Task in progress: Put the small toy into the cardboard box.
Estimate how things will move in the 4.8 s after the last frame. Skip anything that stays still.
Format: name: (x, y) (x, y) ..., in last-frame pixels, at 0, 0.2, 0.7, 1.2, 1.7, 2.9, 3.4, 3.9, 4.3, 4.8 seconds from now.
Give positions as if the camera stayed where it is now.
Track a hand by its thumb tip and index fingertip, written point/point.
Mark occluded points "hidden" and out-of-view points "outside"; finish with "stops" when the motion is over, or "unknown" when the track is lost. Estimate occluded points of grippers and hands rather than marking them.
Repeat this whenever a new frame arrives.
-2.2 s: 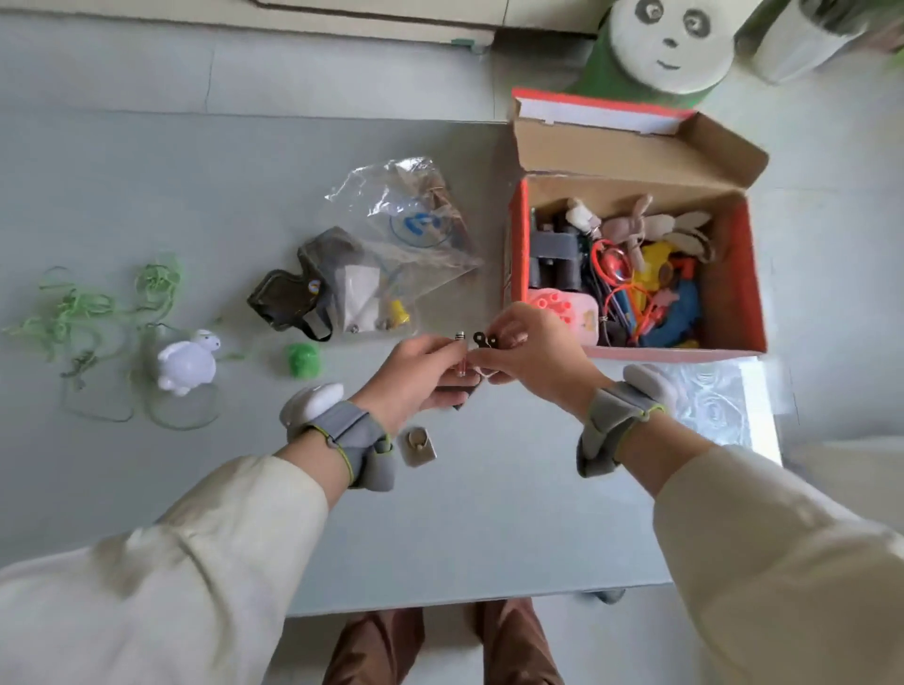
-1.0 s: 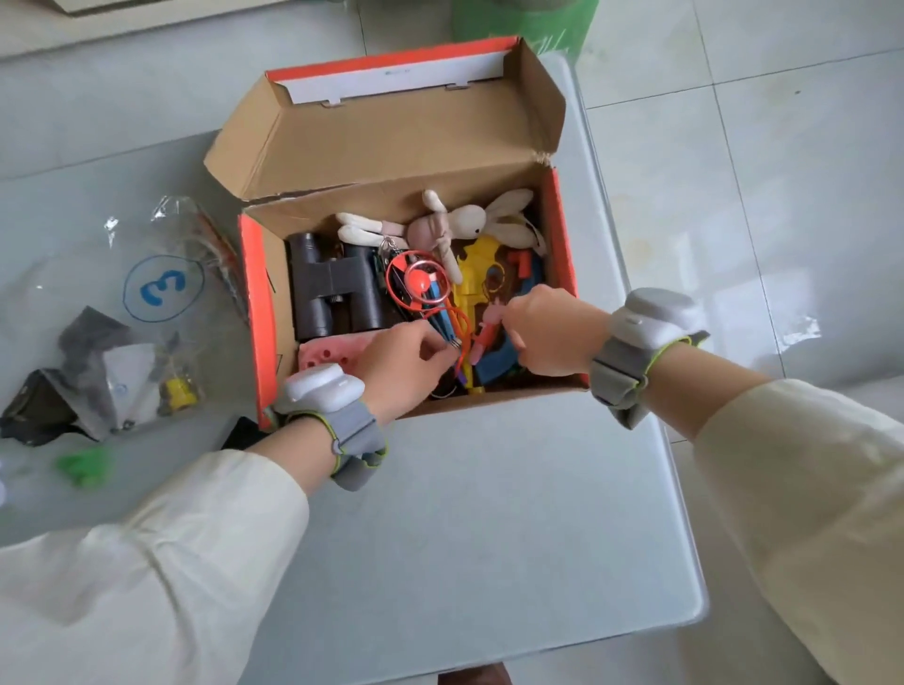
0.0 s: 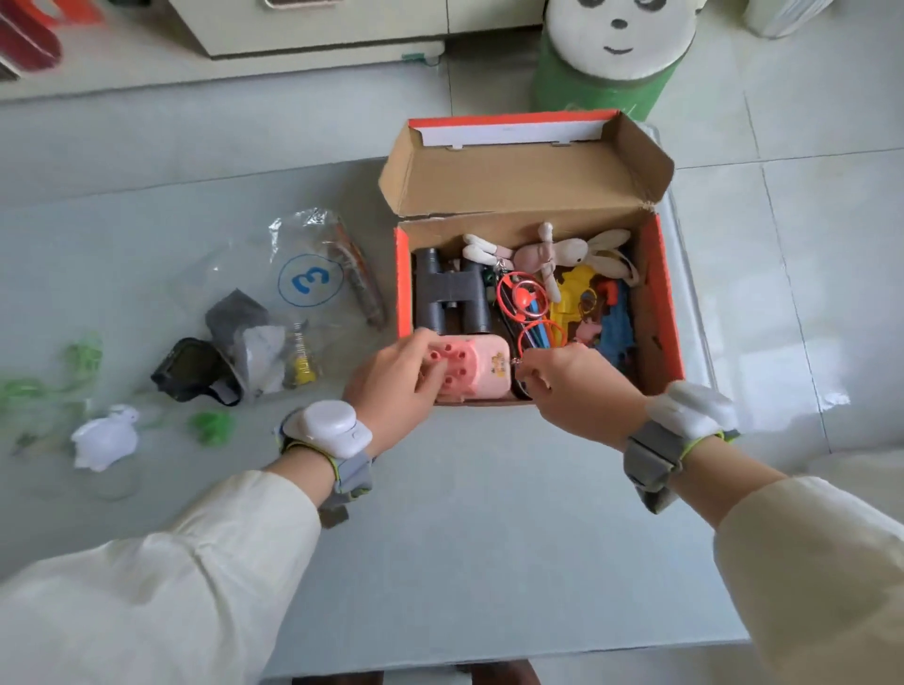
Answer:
black square card: (370, 430) (370, 430) (370, 430) (375, 431) (389, 460) (539, 365) (538, 360) (516, 358) (496, 357) (496, 357)
metal phone ring holder: (324, 511) (324, 511) (358, 503) (390, 495) (439, 451) hidden (566, 331) (554, 340) (554, 340) hidden
left hand: (444, 358)/(445, 345) (337, 395)/(331, 388) (242, 500)/(254, 480) (359, 451)/(354, 401) (407, 485)/(376, 452) (534, 366)/(551, 338) (515, 368)/(534, 342) (345, 363)/(336, 373) (123, 461)/(129, 461) (95, 464)/(86, 460)
right hand: (531, 369)/(518, 371) (430, 400)/(427, 400) (321, 516)/(339, 483) (385, 496)/(390, 472) (433, 453)/(418, 442) (577, 333)/(572, 339) (578, 316)/(563, 297) (429, 323)/(424, 323) (218, 426)/(228, 416) (210, 445)/(226, 418)

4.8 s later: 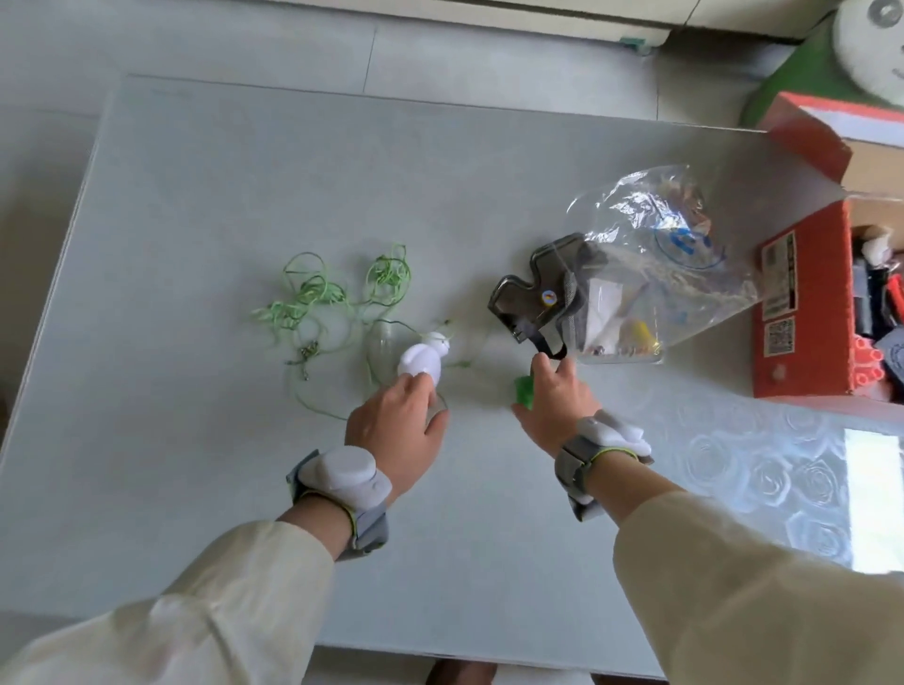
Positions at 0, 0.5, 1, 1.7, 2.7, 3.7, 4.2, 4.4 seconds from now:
white robot figure toy: (421, 360) (436, 370) (308, 355) (447, 401) (489, 403) stops
small green toy: (525, 391) (548, 411) stops
small clear tube: hidden hidden (384, 345) (531, 366) (369, 372) (377, 361) (390, 361) (392, 351)
small metal charm: (307, 350) (307, 350) (307, 350) (307, 350) (303, 357) (301, 352) (327, 354) (317, 361)
left hand: (445, 397)/(427, 390) (440, 374)/(417, 357) (329, 354)/(304, 346) (477, 418)/(434, 390) (285, 361)/(284, 364) (315, 358)/(311, 365) (318, 354)/(313, 356) (298, 352)/(291, 358)
right hand: (520, 400)/(538, 373) (533, 407)/(559, 390) (377, 348)/(399, 340) (524, 375)/(523, 356) (370, 372)/(369, 359) (380, 361)/(377, 349) (393, 361)/(390, 352) (394, 351)/(393, 342)

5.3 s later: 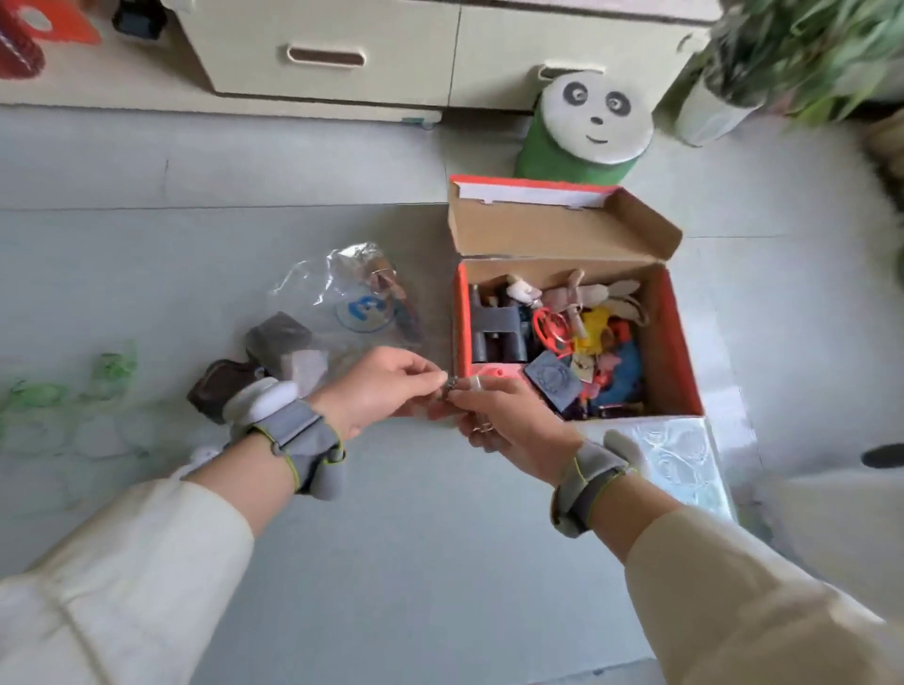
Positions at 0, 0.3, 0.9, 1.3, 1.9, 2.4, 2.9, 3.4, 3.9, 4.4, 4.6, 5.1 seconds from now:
white robot figure toy: (198, 460) (198, 460) (198, 460) (198, 460) (198, 460) (198, 460) (194, 479) (211, 450) (538, 386) (556, 318) (550, 313) (584, 316)
small green toy: (256, 484) (256, 484) (256, 484) (256, 484) (256, 484) (256, 484) (260, 483) (300, 487) (581, 414) (574, 322) (564, 322) (596, 325)
small clear tube: (477, 403) (570, 341) (546, 318) (546, 352) (515, 359) (478, 367) hidden hidden hidden hidden hidden hidden
left hand: (450, 373)/(451, 378) (494, 337)/(503, 337) (470, 336)/(450, 333) (493, 379)/(497, 372) (457, 398)/(475, 372) (197, 491)/(211, 469) (217, 489)/(176, 472) (244, 456)/(235, 446) (568, 430)/(544, 377) (543, 389)/(528, 398) (559, 370)/(537, 382) (531, 350)/(525, 337)
right hand: (452, 392)/(444, 400) (534, 351)/(530, 359) (541, 318)/(535, 327) (533, 322)/(542, 341) (548, 351)/(534, 346) (300, 452)/(285, 461) (229, 499)/(260, 451) (268, 466)/(263, 475) (534, 393)/(537, 399) (548, 312)/(565, 319) (538, 311)/(558, 329) (573, 313)/(584, 313)

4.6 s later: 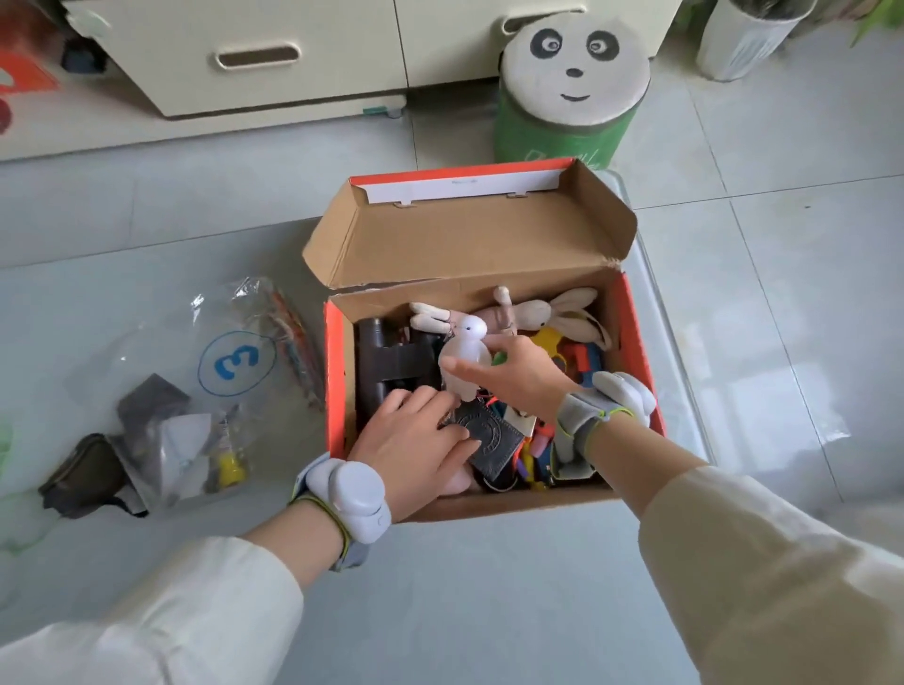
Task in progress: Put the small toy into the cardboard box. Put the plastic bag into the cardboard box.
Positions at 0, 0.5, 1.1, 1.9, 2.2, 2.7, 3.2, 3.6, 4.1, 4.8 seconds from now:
white robot figure toy: (465, 354) (515, 353) (487, 348) stops
small green toy: (499, 359) (546, 357) (535, 383) (493, 410) (509, 400) stops
clear plastic bag with colored sticks: (219, 370) (219, 370) (219, 370) (219, 370) (219, 370) (224, 387) (188, 315) outside hidden hidden
left hand: (471, 438)/(455, 447) (437, 410)/(443, 385) (468, 416)/(473, 374) (315, 444)/(341, 435) (100, 513)/(132, 510) outside outside outside unknown
right hand: (444, 355)/(481, 373) (494, 353)/(522, 346) (516, 396)/(526, 360) (483, 418)/(470, 401) (270, 452)/(264, 444) (104, 508)/(200, 436) (56, 385)/(100, 336) unknown

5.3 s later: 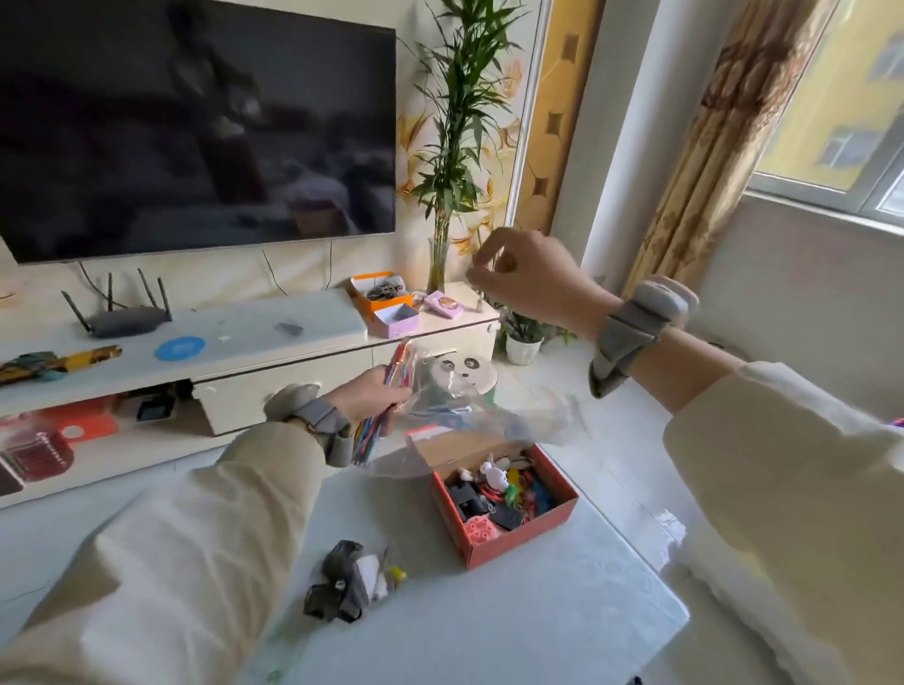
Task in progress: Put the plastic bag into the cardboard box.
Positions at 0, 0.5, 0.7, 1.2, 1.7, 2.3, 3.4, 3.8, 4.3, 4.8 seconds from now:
clear plastic bag with colored sticks: (452, 412) (465, 523) (463, 535) (459, 527) (456, 517) (454, 500) (468, 497) (477, 492) (465, 501) (460, 491)
left hand: (408, 393)/(399, 393) (469, 447)/(459, 451) (465, 454)/(435, 460) (457, 452)/(437, 462) (471, 459)/(448, 461) (475, 441)/(460, 425) (488, 466)/(464, 463) (482, 478)/(468, 457) (487, 484)/(471, 476) (459, 482)/(434, 476)
right hand: (467, 267)/(470, 259) (466, 429)/(475, 437) (482, 438)/(499, 444) (490, 451)/(502, 439) (477, 448)/(497, 443) (476, 452)/(506, 455) (485, 466)/(515, 443) (491, 460)/(517, 458) (478, 495)/(509, 439) (468, 440)/(480, 415)

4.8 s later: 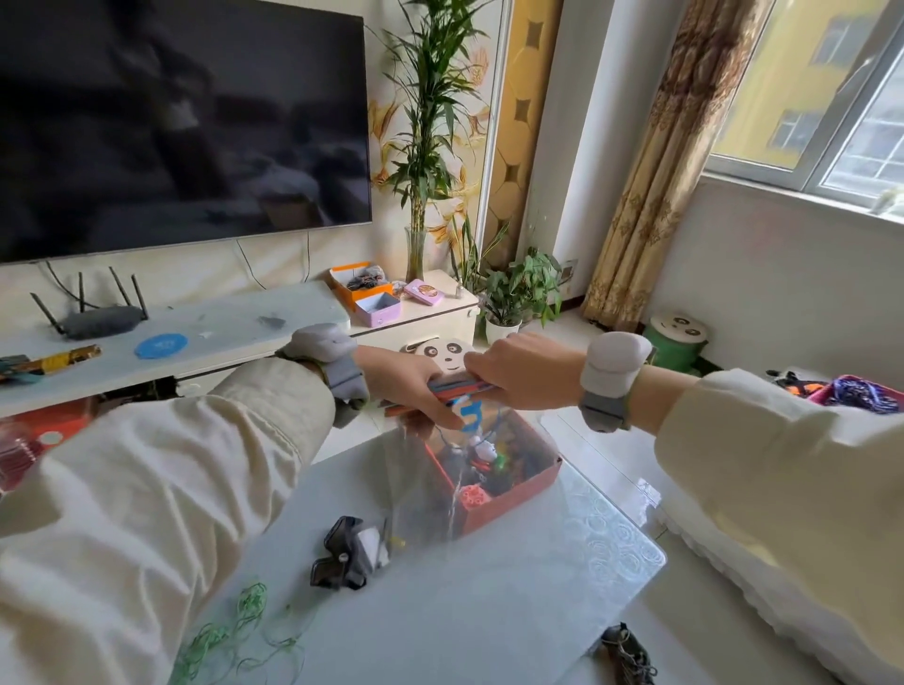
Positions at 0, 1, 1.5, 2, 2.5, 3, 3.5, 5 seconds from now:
clear plastic bag with colored sticks: (459, 441) (460, 445) (458, 444) (451, 433) (457, 416) (459, 421) (453, 413) (461, 415)
left hand: (461, 424)/(439, 420) (463, 422)/(442, 420) (461, 413)/(449, 400) (460, 437)/(441, 427) (445, 419)/(432, 417) (462, 425)/(446, 410) (446, 411)/(429, 402) (440, 429)/(439, 421)
right hand: (467, 387)/(475, 367) (479, 426)/(510, 400) (469, 422)/(489, 417) (460, 437)/(482, 420) (464, 406)/(492, 395) (468, 426)/(489, 424) (470, 417)/(489, 406) (473, 431)/(498, 425)

